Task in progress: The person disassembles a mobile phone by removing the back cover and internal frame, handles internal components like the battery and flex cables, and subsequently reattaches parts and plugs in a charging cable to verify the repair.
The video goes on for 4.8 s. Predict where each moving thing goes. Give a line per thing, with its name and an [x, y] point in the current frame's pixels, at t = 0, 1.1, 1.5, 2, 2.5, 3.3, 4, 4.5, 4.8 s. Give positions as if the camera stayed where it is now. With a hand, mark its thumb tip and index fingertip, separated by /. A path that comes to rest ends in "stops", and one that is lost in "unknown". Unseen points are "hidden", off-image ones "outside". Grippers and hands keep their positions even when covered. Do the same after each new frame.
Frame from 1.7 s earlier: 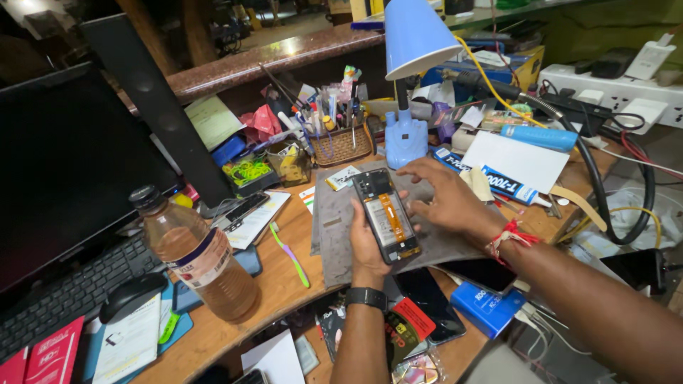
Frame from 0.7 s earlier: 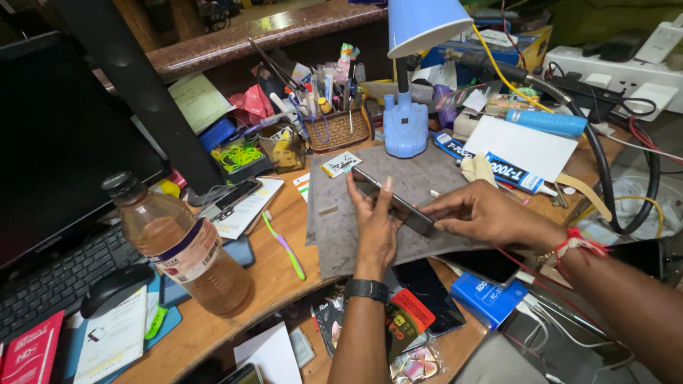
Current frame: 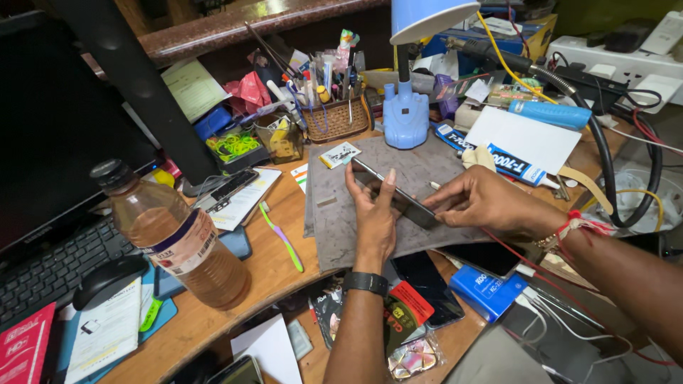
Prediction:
opened smartphone: [394, 192] [393, 189] [397, 190] [397, 190] [398, 194] [397, 194] [387, 209] stops
black phone inner frame: [395, 191] [397, 193] [395, 200] [396, 201] [397, 207] [398, 204] [445, 192] [449, 203] [449, 203]
left hand: [392, 177]/[353, 162] [412, 199]/[352, 165] [414, 199]/[351, 163] [414, 197]/[351, 164] [414, 199]/[355, 164] [417, 202]/[357, 159] [344, 183]/[380, 169] [334, 186]/[382, 168] [339, 183]/[385, 174]
right hand: [446, 221]/[424, 206] [431, 209]/[401, 181] [370, 161]/[353, 144] [373, 166]/[353, 150] [366, 161]/[360, 150] [362, 153]/[371, 153] [442, 149]/[436, 149] [426, 142]/[423, 136] [401, 178]/[397, 176]

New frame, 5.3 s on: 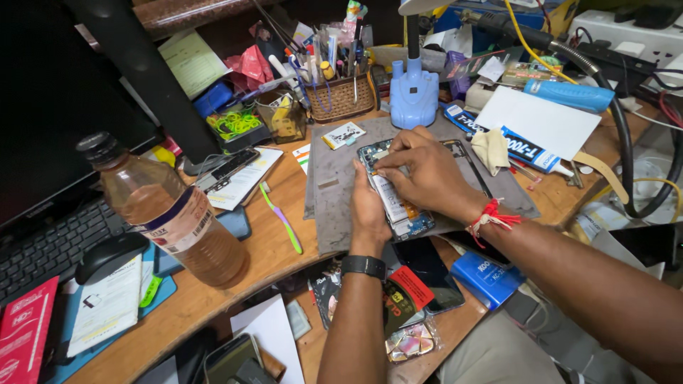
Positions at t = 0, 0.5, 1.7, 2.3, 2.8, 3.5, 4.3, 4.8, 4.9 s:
black phone inner frame: [464, 165] [464, 165] [464, 165] [464, 165] [464, 165] [464, 165] [455, 175] [386, 180] [365, 192]
left hand: [354, 164]/[389, 157] [357, 162]/[396, 154] [363, 159]/[398, 158] [346, 164]/[399, 149] [341, 166]/[391, 148] [334, 170]/[390, 150] [334, 174]/[382, 151] [334, 172]/[377, 153] [337, 169]/[381, 153]
right hand: [383, 175]/[380, 168] [393, 147]/[395, 142] [383, 166]/[382, 151] [476, 175]/[493, 163] [474, 178]/[480, 171] [414, 208]/[413, 206] [480, 179]/[493, 179] [398, 200]/[405, 192] [387, 213]/[392, 202]

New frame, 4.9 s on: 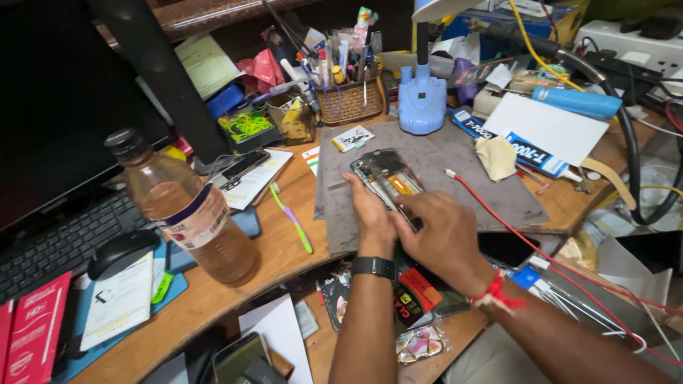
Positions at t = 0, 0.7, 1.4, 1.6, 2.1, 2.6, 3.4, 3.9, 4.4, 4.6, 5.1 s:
opened smartphone: [388, 192] [391, 186] [403, 194] [405, 199] [407, 198] [411, 199] [414, 199] [402, 191] [391, 191] stops
black phone inner frame: [391, 188] [390, 184] [403, 192] [404, 196] [407, 195] [411, 197] [414, 197] [402, 189] [391, 189] stops
left hand: [342, 171]/[387, 155] [348, 169]/[394, 155] [359, 163]/[396, 155] [363, 165]/[400, 156] [357, 164]/[393, 163] [371, 160]/[412, 158] [377, 162]/[415, 162] [352, 170]/[398, 152] [340, 175]/[381, 150] [338, 177]/[377, 151] [338, 175]/[384, 154]
right hand: [394, 213]/[399, 203] [389, 215]/[386, 205] [388, 161]/[390, 128] [381, 171]/[378, 148] [381, 172]/[380, 151] [393, 168]/[387, 154] [394, 176]/[390, 156] [432, 173]/[430, 167] [427, 207]/[423, 210] [412, 231]/[409, 225] [416, 215]/[407, 220]

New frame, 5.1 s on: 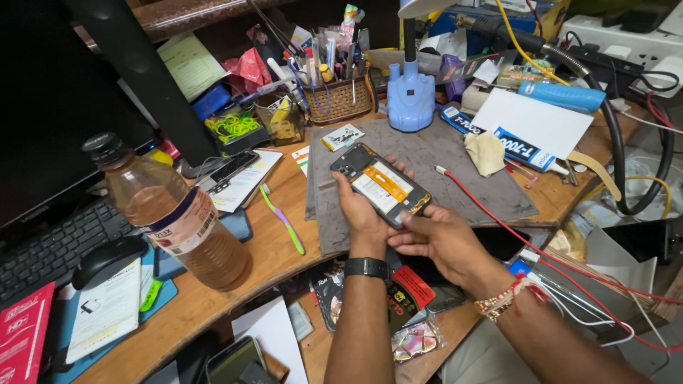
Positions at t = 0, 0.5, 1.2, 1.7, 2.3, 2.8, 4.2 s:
opened smartphone: [381, 185] [385, 186] [396, 186] [407, 188] [414, 194] [396, 180] [371, 179]
black phone inner frame: [381, 183] [385, 185] [396, 185] [407, 187] [414, 193] [396, 179] [371, 178]
left hand: [331, 173]/[377, 151] [335, 172]/[380, 147] [349, 163]/[388, 147] [361, 162]/[393, 154] [375, 158]/[400, 155] [349, 163]/[386, 150] [343, 163]/[385, 167]
right hand: [410, 212]/[401, 217] [428, 197]/[415, 215] [422, 162]/[420, 174] [409, 147]/[410, 155] [413, 135]/[411, 148] [406, 168]/[402, 167] [406, 210]/[390, 192]

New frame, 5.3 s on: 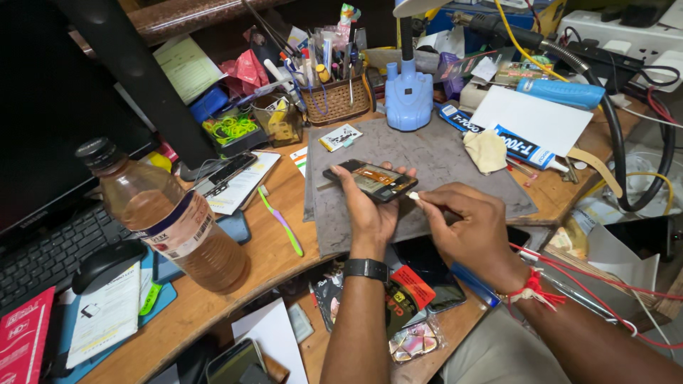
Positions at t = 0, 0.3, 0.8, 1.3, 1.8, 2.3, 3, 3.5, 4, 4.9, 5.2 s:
opened smartphone: [371, 180] [372, 180] [370, 177] [386, 160] [405, 147] [404, 148] [405, 151] [404, 152] stops
red charging cable: [534, 254] [535, 254] [530, 255] [508, 252] [492, 250] [492, 249] [493, 248] [492, 249] [477, 263] [470, 262] [471, 262]
left hand: [331, 171]/[370, 165] [333, 171]/[373, 166] [341, 166]/[373, 162] [363, 166]/[382, 155] [396, 164]/[375, 140] [396, 165]/[374, 139] [394, 164]/[376, 141] [393, 164]/[374, 144] [421, 168]/[384, 140] [433, 175]/[378, 135] [436, 175]/[378, 136]
right hand: [425, 205]/[422, 195] [423, 205]/[421, 193] [415, 209]/[414, 200] [423, 188]/[420, 172] [446, 178]/[436, 168] [444, 181]/[437, 170] [445, 182]/[436, 172] [443, 184]/[435, 173] [439, 200]/[431, 181] [418, 143]/[406, 140] [420, 140]/[409, 136]

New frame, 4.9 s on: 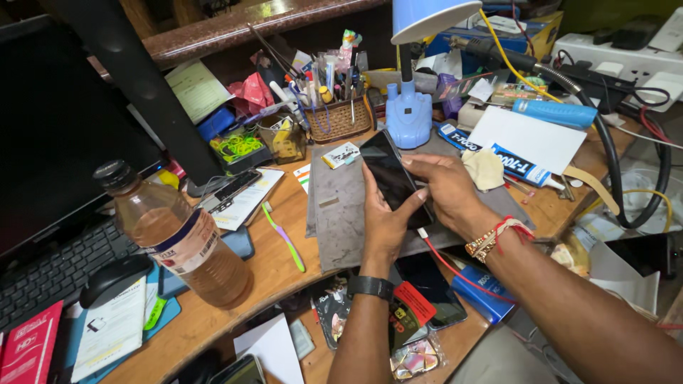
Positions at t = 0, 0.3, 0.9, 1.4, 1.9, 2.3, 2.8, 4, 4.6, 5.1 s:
red charging cable: [464, 278] [465, 279] [466, 278] [466, 279] [467, 278] [467, 280] [466, 279] [465, 279] [480, 292] [474, 285]
right hand: [409, 163]/[397, 161] [410, 161]/[400, 157] [411, 161]/[402, 158] [411, 162]/[402, 158] [412, 161]/[404, 158] [412, 161]/[403, 158] [411, 162]/[402, 159] [412, 162]/[401, 158] [386, 133]/[407, 135] [408, 143]/[398, 151]

